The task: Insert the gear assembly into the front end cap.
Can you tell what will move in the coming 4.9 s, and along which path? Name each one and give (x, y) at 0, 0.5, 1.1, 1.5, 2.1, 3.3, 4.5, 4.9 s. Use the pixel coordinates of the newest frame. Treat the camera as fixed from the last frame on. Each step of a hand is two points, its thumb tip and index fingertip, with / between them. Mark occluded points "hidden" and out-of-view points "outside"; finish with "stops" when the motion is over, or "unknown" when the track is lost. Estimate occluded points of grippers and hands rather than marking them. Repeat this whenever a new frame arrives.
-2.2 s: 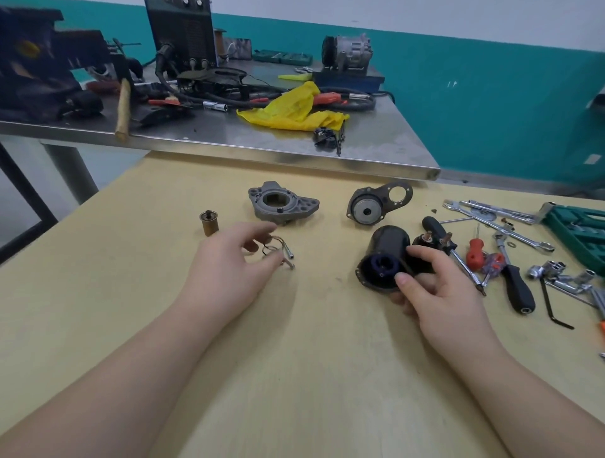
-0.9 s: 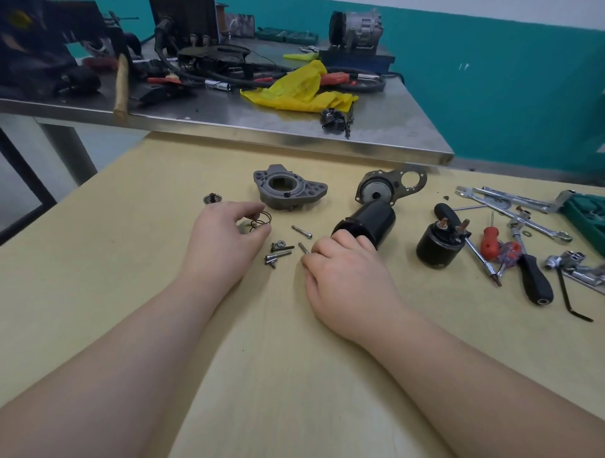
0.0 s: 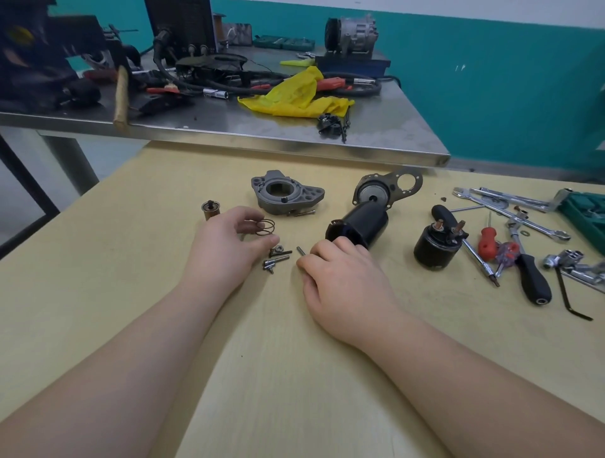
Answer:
gear assembly with pinion shaft and mounting plate: (382, 189) (382, 189) (363, 187) (373, 182) (304, 150) (153, 189) (180, 203) (141, 188)
left hand: (276, 238)/(264, 220) (272, 233)/(265, 220) (259, 235)/(255, 201) (250, 227)/(244, 194) (297, 224)/(267, 164) (141, 165)/(223, 170) (179, 164)/(243, 182) (136, 173)/(208, 173)
right hand: (306, 270)/(304, 267) (334, 190)/(325, 192) (373, 181)/(370, 169) (373, 168)/(378, 161) (322, 123)/(321, 140) (282, 248)/(280, 248) (279, 262)/(281, 265) (276, 264)/(284, 268)

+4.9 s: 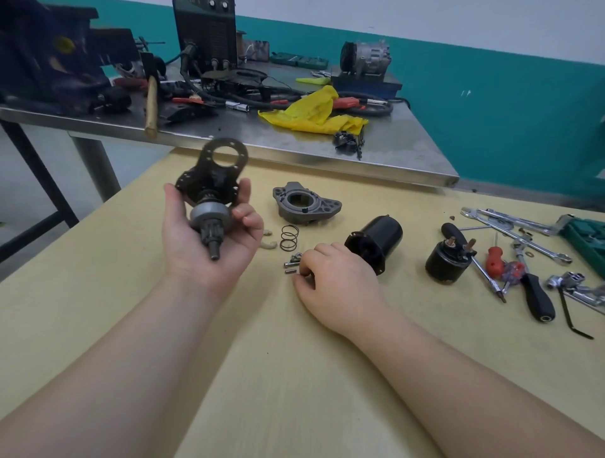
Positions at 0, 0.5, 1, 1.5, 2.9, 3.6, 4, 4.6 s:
gear assembly with pinion shaft and mounting plate: (212, 195) (208, 195) (321, 262) (345, 282) (347, 295) (338, 294) (340, 295) (350, 302)
left hand: (179, 179)/(242, 182) (166, 183)/(230, 189) (304, 212)/(340, 243) (337, 227)/(365, 267) (342, 253)/(374, 275) (335, 249)/(370, 274) (336, 251)/(370, 273) (345, 257)/(372, 276)
right hand: (298, 270)/(305, 275) (305, 267)/(308, 274) (359, 292)/(361, 283) (384, 287)/(375, 276) (392, 278)/(394, 264) (393, 285)/(372, 267) (386, 282)/(377, 271) (380, 286)/(383, 281)

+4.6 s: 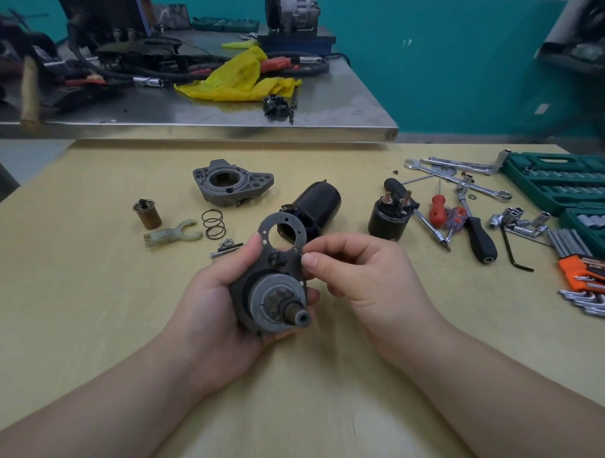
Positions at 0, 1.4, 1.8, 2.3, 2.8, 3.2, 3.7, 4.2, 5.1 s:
gear assembly with pinion shaft and mounting plate: (275, 286) (279, 293) (322, 296) (385, 215) (447, 185) (445, 188) (336, 265) (304, 310) (320, 279)
black solenoid with copper terminals: (389, 218) (389, 218) (389, 218) (389, 218) (380, 220) (355, 235) (212, 226) (252, 237) (221, 223)
left hand: (259, 236)/(299, 251) (269, 243)/(301, 246) (313, 242)/(328, 219) (365, 173)/(361, 156) (410, 231)/(404, 215) (400, 269)/(379, 209) (160, 195)/(239, 212) (221, 201)/(270, 221) (196, 199)/(247, 205)
right hand: (307, 261)/(307, 255) (299, 250)/(284, 259) (317, 220)/(275, 267) (421, 161)/(346, 195) (501, 151)/(409, 166) (494, 150)/(402, 165) (349, 203)/(297, 249) (294, 240)/(255, 299) (319, 224)/(267, 287)

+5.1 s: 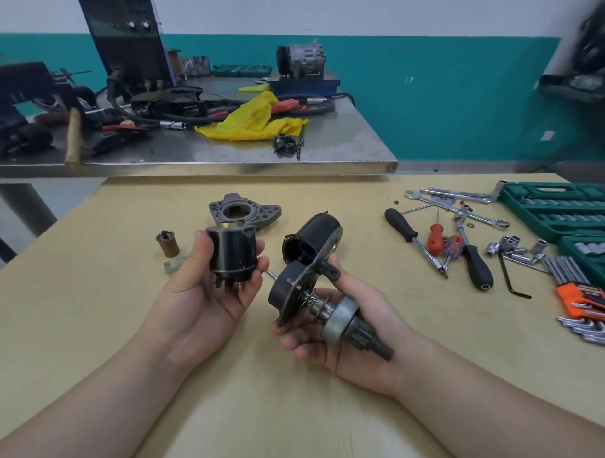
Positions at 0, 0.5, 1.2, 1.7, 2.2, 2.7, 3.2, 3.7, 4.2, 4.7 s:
gear assembly with pinion shaft and mounting plate: (320, 304) (310, 321) (329, 317) (315, 338) (300, 361) (298, 361) (293, 373) (292, 378) (297, 370) (291, 352)
black solenoid with copper terminals: (233, 253) (239, 264) (241, 288) (250, 299) (249, 305) (245, 304) (253, 309) (256, 313) (266, 309) (261, 304)
left hand: (212, 234)/(256, 237) (229, 236)/(259, 237) (215, 230)/(267, 267) (220, 236)/(271, 272) (230, 243)/(276, 274) (223, 239)/(275, 272) (261, 285)/(275, 294) (257, 287)/(275, 296) (274, 276)/(287, 299) (261, 270)/(277, 290)
right hand: (318, 254)/(272, 311) (304, 263)/(267, 306) (323, 252)/(273, 303) unknown

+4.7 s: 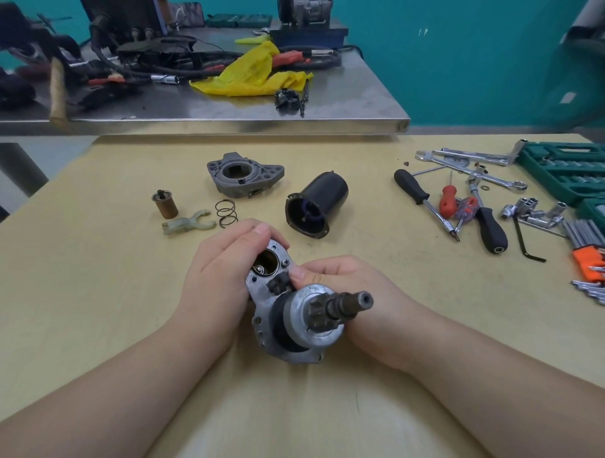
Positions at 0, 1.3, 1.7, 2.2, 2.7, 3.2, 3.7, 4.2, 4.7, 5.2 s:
gear assembly with pinion shaft and mounting plate: (297, 312) (304, 303) (309, 300) (310, 293) (308, 293) (312, 295) (315, 296) (314, 297) stops
black solenoid with copper terminals: (264, 264) (272, 260) (276, 259) (275, 257) (274, 257) (274, 259) (276, 260) (277, 261) (279, 262) (281, 264)
stubby screwdriver with clear red handle: (465, 210) (465, 210) (465, 210) (468, 203) (457, 202) (364, 191) (345, 217) (339, 221) (336, 221) (328, 227)
left hand: (264, 228)/(280, 250) (275, 229)/(287, 250) (277, 229)/(290, 248) (273, 228)/(288, 241) (272, 230)/(287, 241) (271, 229)/(288, 238) (272, 233)/(295, 236) (279, 234)/(293, 229) (284, 235)/(297, 234) (285, 233)/(296, 235)
right hand: (284, 262)/(280, 297) (307, 256)/(306, 276) (397, 186)/(388, 200) (467, 201)/(466, 193) (461, 199)/(457, 196) (365, 218)/(377, 147) (332, 223)/(345, 197) (330, 228)/(339, 198) (328, 232)/(336, 197) (337, 225)/(327, 186)

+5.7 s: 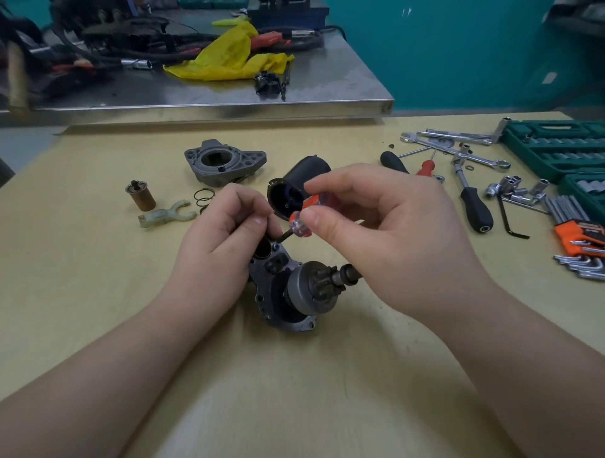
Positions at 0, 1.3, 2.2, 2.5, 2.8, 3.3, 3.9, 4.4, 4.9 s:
gear assembly with pinion shaft and mounting plate: (297, 286) (294, 284) (295, 283) (295, 286) (298, 286) (309, 271) stops
black solenoid with copper terminals: (260, 250) (256, 252) (255, 252) (255, 257) (263, 251) (270, 248) (271, 259) (252, 255) (261, 257)
stubby screwdriver with clear red handle: (308, 213) (306, 218) (304, 212) (299, 215) (301, 206) (316, 203) (318, 208) (319, 210) (321, 213)
left hand: (262, 218)/(273, 218) (254, 219)/(270, 217) (252, 220)/(268, 218) (254, 223)/(270, 219) (256, 224)/(274, 220) (260, 216)/(282, 209) (263, 209)/(273, 237) (233, 183)/(273, 228) (258, 193)/(284, 236)
right hand: (312, 212)/(307, 196) (321, 200)/(316, 193) (317, 207)/(305, 166) (309, 203)/(303, 170) (310, 205)/(306, 174) (314, 200)/(316, 169) (332, 196)/(324, 174) (340, 193)/(332, 174) (341, 195)/(332, 178)

